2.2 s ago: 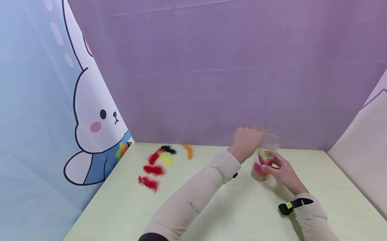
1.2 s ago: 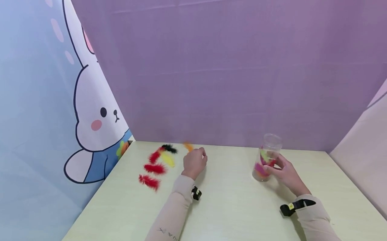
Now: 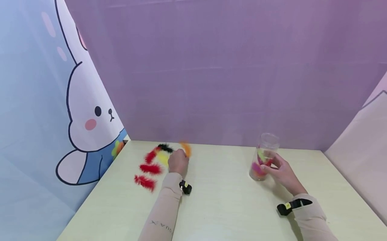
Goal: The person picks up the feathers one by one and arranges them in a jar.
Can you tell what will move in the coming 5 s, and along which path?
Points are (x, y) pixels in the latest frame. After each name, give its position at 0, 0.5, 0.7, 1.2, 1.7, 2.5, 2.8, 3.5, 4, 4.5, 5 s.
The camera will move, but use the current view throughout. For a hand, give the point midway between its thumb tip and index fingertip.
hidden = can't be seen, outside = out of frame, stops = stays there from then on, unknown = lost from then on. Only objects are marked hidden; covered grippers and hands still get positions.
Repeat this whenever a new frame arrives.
orange feather: (187, 149) (190, 149) (192, 148) (198, 145) (206, 142) (209, 140) (209, 140) (220, 138) (229, 139) (244, 132) (257, 130)
left hand: (186, 159) (183, 157) (184, 155) (187, 152) (191, 148) (196, 143) (198, 141) (207, 139) (215, 138) (229, 130) (243, 127)

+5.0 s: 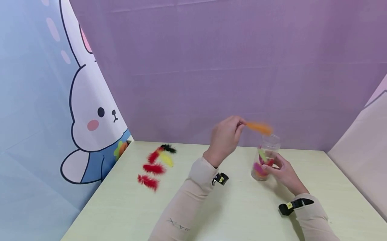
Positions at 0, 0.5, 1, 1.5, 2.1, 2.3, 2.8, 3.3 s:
orange feather: (259, 128) (265, 135) (269, 138) (270, 142) (269, 153) stops
left hand: (245, 125) (253, 132) (259, 137) (261, 137) (265, 137) (262, 135) (238, 149) (198, 161)

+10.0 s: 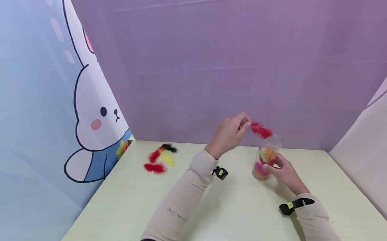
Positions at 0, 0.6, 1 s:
red feather: (261, 130) (267, 133) (270, 135)
left hand: (250, 124) (259, 126) (264, 129)

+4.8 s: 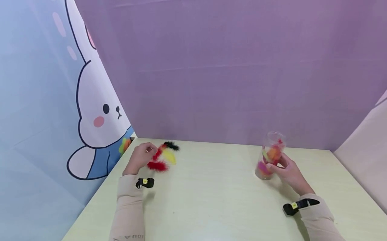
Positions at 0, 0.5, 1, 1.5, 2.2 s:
red feather: (157, 166) (157, 166) (157, 166) (159, 164) (165, 152)
left hand: (155, 150) (144, 160) (143, 165) (145, 164) (153, 150)

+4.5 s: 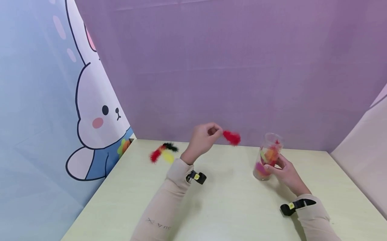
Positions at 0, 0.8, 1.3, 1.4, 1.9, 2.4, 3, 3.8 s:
red feather: (232, 138) (263, 129) (271, 135) (272, 137) (272, 140) (272, 142) (273, 145) (270, 150)
left hand: (222, 132) (253, 123) (262, 129) (263, 130) (264, 134) (266, 137) (267, 137) (275, 142)

